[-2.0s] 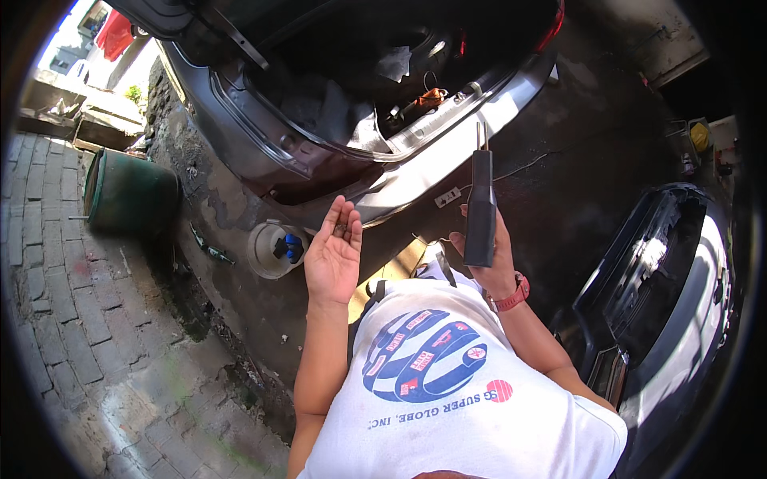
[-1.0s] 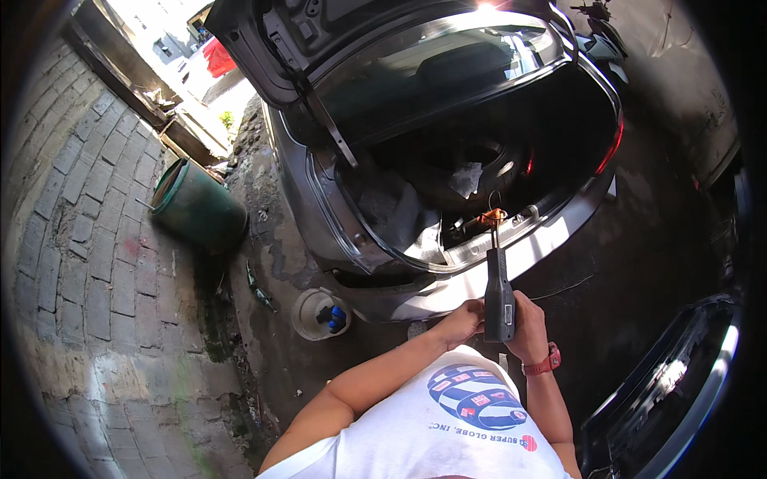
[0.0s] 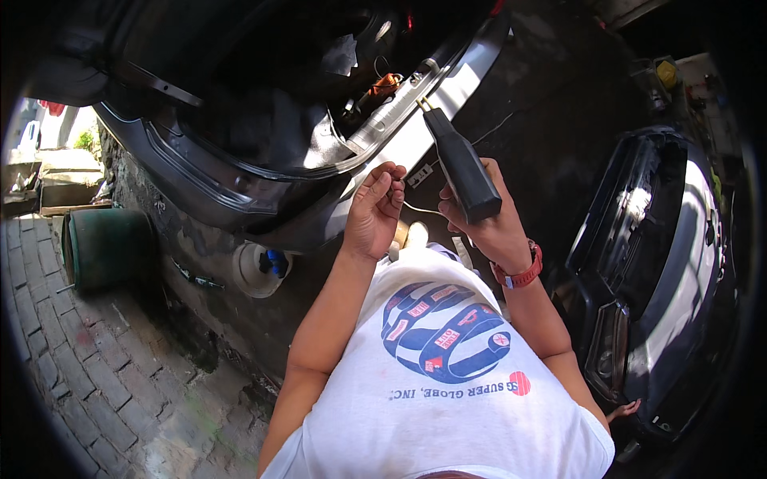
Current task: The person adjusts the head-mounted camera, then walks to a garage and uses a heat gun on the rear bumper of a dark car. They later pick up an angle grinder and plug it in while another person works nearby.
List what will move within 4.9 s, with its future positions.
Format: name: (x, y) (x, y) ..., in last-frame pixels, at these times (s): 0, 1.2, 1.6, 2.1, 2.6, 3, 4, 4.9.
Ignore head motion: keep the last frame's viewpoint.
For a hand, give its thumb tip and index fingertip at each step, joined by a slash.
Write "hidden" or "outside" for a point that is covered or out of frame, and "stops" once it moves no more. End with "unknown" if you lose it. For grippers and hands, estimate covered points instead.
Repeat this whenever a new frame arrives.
black plastic welding heat gun: (461, 165) (470, 228) (474, 231) (418, 294) (321, 290) (297, 278) (307, 291) (302, 278)
left hand: (383, 176)/(389, 165) (345, 179)/(345, 164) (352, 185)/(352, 168) (329, 260)/(336, 250) (262, 294)/(276, 285) (241, 311)/(252, 307) (254, 336)/(263, 336) (256, 322)/(263, 320)
right hand: (445, 210)/(457, 174) (461, 269)/(457, 230) (468, 273)/(461, 239) (427, 323)/(411, 286) (317, 319)/(323, 304) (288, 296)/(296, 291) (303, 310)/(307, 304) (296, 299)/(303, 296)

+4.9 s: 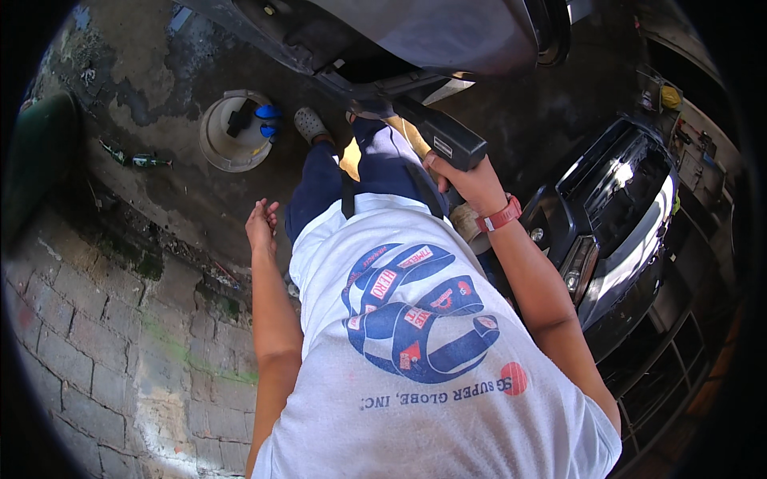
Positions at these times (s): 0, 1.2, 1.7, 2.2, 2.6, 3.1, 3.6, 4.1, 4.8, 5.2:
black plastic welding heat gun: (445, 135) (436, 108) (435, 110) (434, 113) (433, 115) (432, 116) (433, 124) (430, 134) (426, 147) (423, 151)
left hand: (258, 201)/(266, 199) (253, 183)/(261, 181) (252, 184)/(260, 182) (251, 184)/(259, 183) (252, 186)/(260, 184) (254, 186)/(261, 185) (254, 192)/(262, 190) (254, 199)/(262, 198) stops
right hand: (431, 161)/(432, 158) (420, 130)/(425, 124) (420, 134)/(420, 124) (418, 137)/(418, 127) (416, 141)/(418, 130) (417, 143)/(419, 133) (418, 153)/(418, 140) (417, 162)/(417, 151) (413, 175)/(419, 166) (409, 179)/(415, 169)

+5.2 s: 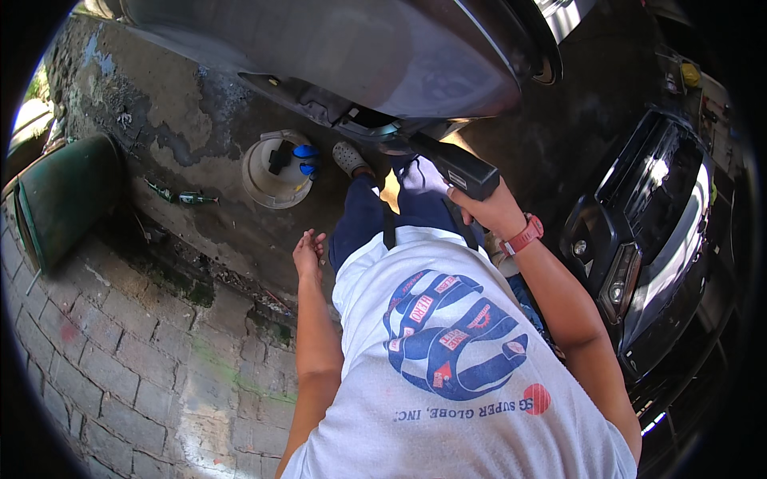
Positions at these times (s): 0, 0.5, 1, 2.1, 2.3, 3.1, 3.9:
black plastic welding heat gun: (459, 166) (459, 167) (471, 163) (470, 159) (469, 158) (481, 148) (478, 148)
right hand: (449, 192)/(455, 184) (450, 193)/(454, 186) (460, 189)/(461, 181) (461, 189)/(461, 175) (460, 188)/(459, 172) (463, 171)/(460, 156) (458, 173)/(459, 163)

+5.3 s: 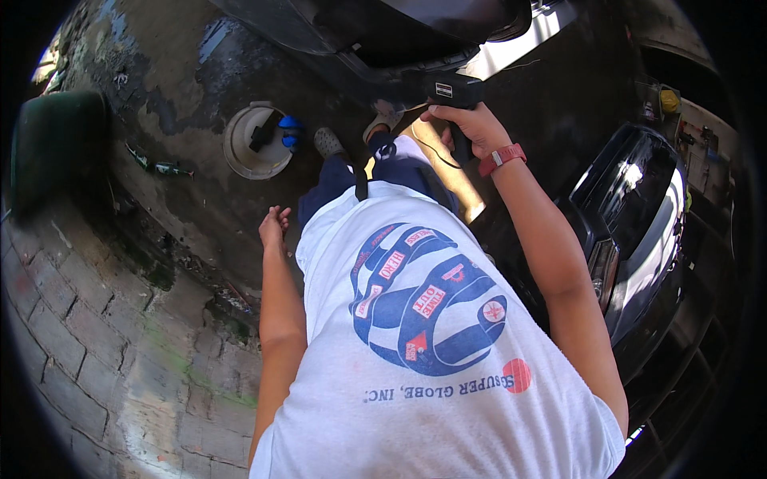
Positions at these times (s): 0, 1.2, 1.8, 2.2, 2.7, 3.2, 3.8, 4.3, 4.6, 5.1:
black plastic welding heat gun: (448, 92) (459, 93) (458, 90) (454, 86) (452, 84) (450, 81) (447, 74) (448, 72) stops
left hand: (271, 207)/(279, 206) (313, 250)/(319, 249) (309, 248)/(315, 245) stops
right hand: (433, 109)/(431, 104) (433, 76)/(437, 94) (428, 73)/(432, 88) (425, 79)/(425, 85) (422, 78)/(424, 86) (420, 77)/(415, 79) stops

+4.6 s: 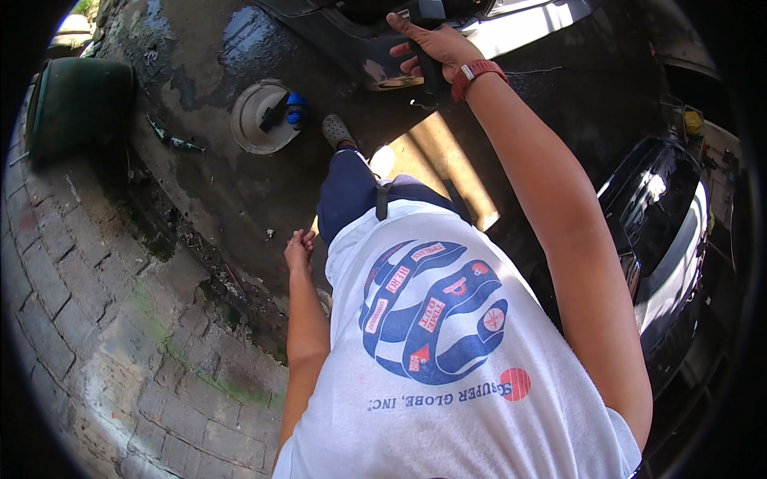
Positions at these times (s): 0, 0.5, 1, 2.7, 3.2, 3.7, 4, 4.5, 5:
black plastic welding heat gun: (425, 22) (424, 19) (421, 16) (434, 68) (402, 120) (477, 99) (479, 102) (475, 108) (479, 170)
left hand: (295, 230)/(302, 229) (295, 230)/(302, 229) (292, 229)/(300, 228) (280, 163)/(298, 142) (358, 125)/(391, 109) (418, 129)/(429, 104) (435, 145)/(432, 123) (388, 123)/(398, 110) (334, 114)/(339, 100)
right hand: (388, 19)/(399, 34) (388, 18)/(397, 35) (386, 18)/(395, 33) (411, 103)/(408, 77) (398, 152)/(412, 99) (445, 130)/(471, 93) (442, 141)/(465, 104) (443, 149)/(454, 113) (466, 212)/(455, 177)

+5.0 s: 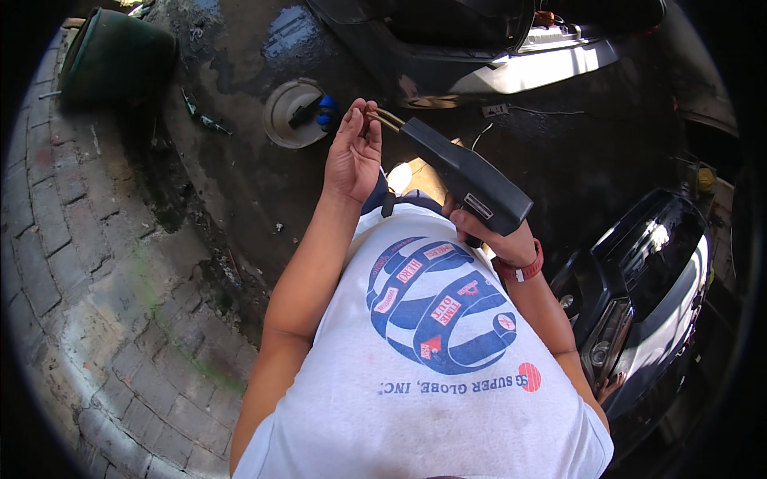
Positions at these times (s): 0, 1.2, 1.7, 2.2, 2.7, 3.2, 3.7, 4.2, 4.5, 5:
black plastic welding heat gun: (472, 180) (485, 183) (494, 181) (494, 174) (483, 172) (495, 146) (473, 113) (449, 103) (444, 101) (456, 114)
left hand: (352, 114)/(358, 103) (370, 117)/(372, 105) (376, 119)/(378, 107) (381, 115)/(382, 106) (386, 119)/(392, 114) (393, 92)/(413, 102) (287, 127)/(294, 140) (286, 125)/(287, 141) (290, 115)/(291, 131) (291, 128)/(292, 143)
right hand: (455, 216)/(450, 184) (469, 216)/(464, 187) (478, 216)/(473, 189) (480, 208)/(473, 184) (468, 207)/(466, 185) (476, 165)/(477, 159) (455, 120)/(467, 125) (431, 109)/(447, 115) (430, 108)/(448, 108) (443, 124)/(455, 115)

